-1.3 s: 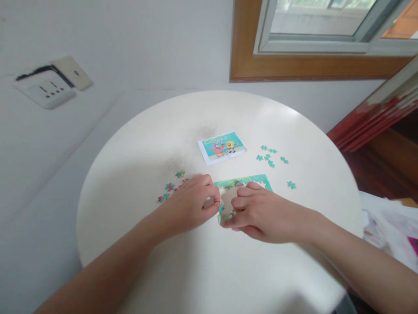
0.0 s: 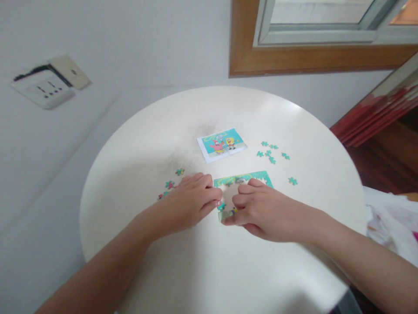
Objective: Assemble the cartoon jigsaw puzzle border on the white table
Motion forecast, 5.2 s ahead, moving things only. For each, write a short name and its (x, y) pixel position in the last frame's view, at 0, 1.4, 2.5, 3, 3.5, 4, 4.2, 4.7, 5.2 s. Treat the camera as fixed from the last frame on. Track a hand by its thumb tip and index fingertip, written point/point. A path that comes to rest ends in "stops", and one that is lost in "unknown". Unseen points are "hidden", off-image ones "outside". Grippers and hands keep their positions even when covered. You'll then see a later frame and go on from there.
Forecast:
partly assembled jigsaw border: (243, 183) (243, 183) (245, 196) stops
left hand: (217, 201)/(212, 208) (212, 188)/(210, 194) (212, 217)/(215, 200) (215, 219)/(217, 205) (208, 187)/(212, 177) (211, 188)/(213, 182) (211, 188)/(213, 182) (209, 188)/(211, 182) (210, 202)/(204, 208)
right hand: (241, 222)/(228, 227) (241, 222)/(228, 228) (277, 193)/(264, 177) (280, 211)/(262, 161) (279, 208)/(261, 161) (279, 206)/(260, 162) (278, 206)/(258, 163) (285, 193)/(277, 186) (283, 195)/(279, 188)

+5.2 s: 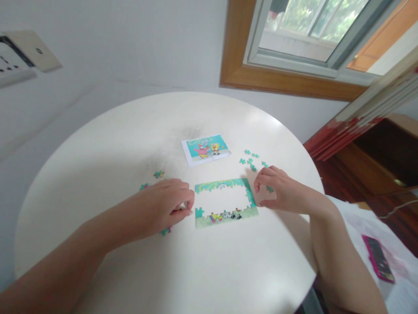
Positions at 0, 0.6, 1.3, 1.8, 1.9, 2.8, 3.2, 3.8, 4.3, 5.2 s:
teal jigsaw piece: (253, 167) (253, 167) (253, 167) (253, 167) (253, 167) (253, 166) (255, 170) (251, 172) (199, 199) (199, 203)
left hand: (188, 208)/(181, 215) (188, 220)/(183, 227) (182, 208)/(193, 215) (184, 200)/(193, 206) (185, 197)/(194, 200) (192, 192)/(198, 192) (193, 192)/(199, 193) (193, 192)/(200, 194) (191, 207)/(185, 210) (193, 212)/(184, 214)
right hand: (260, 202)/(258, 195) (260, 202)/(258, 196) (268, 171)/(260, 170) (282, 164)/(275, 163) (279, 165)/(272, 163) (256, 170)/(251, 166) (257, 173)/(255, 170) (252, 171)/(251, 168) (204, 200)/(199, 198) (202, 200)/(199, 202)

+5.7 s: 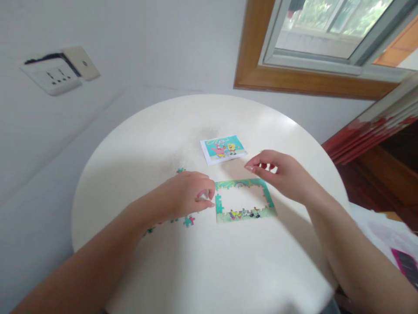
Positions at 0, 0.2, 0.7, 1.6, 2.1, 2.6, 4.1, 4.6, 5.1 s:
teal jigsaw piece: (259, 161) (259, 161) (259, 161) (259, 161) (259, 161) (259, 161) (256, 161) (223, 186) (217, 188)
left hand: (210, 201)/(208, 202) (205, 198)/(217, 197) (205, 195)/(219, 197) (204, 194)/(210, 200) (202, 194)/(210, 198) (203, 194)/(215, 191) (204, 189)/(215, 186) (201, 195)/(214, 200) (200, 191)/(209, 195)
right hand: (251, 167)/(247, 172) (270, 164)/(266, 167) (275, 160)/(273, 168) (281, 154)/(279, 158) (285, 152)/(280, 156) (280, 156)/(275, 157) (261, 163)/(260, 163) (229, 187)/(227, 187) (225, 188)/(217, 190)

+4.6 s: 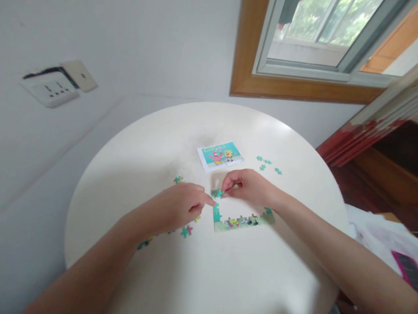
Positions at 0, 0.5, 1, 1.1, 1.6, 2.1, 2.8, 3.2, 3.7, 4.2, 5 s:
teal jigsaw piece: (220, 194) (214, 196) (215, 196) (215, 196) (215, 197) (215, 199) stops
left hand: (199, 204)/(212, 208) (197, 200)/(207, 203) (200, 201)/(208, 205) (200, 201)/(209, 204) (200, 201)/(208, 203) (198, 201)/(210, 200) (198, 201)/(210, 201) (198, 202)/(209, 203) stops
right hand: (227, 195)/(224, 194) (223, 196)/(215, 198) (224, 196)/(216, 199) (224, 196)/(216, 200) (224, 196)/(215, 195) (226, 194)/(216, 193) (222, 193)/(215, 191) (223, 194)/(215, 192) (227, 201)/(220, 206) (230, 204)/(220, 208) (232, 199)/(220, 204)

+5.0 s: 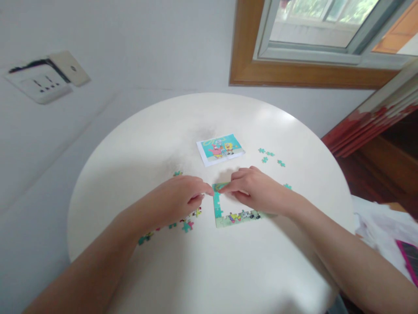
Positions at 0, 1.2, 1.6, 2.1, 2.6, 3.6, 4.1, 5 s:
left hand: (198, 195)/(210, 198) (197, 195)/(206, 200) (198, 196)/(206, 201) (195, 195)/(207, 201) (195, 195)/(205, 203) stops
right hand: (234, 193)/(221, 198) (235, 205)/(224, 215) (251, 181)/(237, 186) (276, 166)/(264, 167) (288, 155)/(278, 155) (292, 155)/(284, 155) (290, 155)/(283, 155) (288, 164)/(280, 161)

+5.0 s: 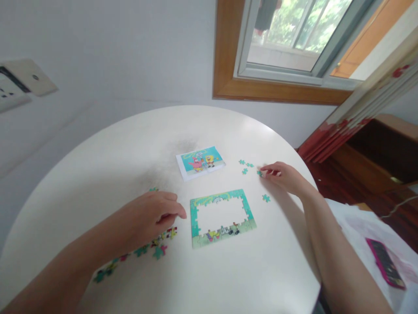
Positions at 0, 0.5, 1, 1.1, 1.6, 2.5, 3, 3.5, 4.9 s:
right hand: (267, 176)/(260, 172) (267, 177)/(259, 175) (267, 177)/(261, 175) (267, 177)/(261, 175) (265, 177)/(261, 174) (264, 175)/(260, 173) (263, 174)/(260, 174) (261, 173)/(260, 175) (258, 175)/(255, 174)

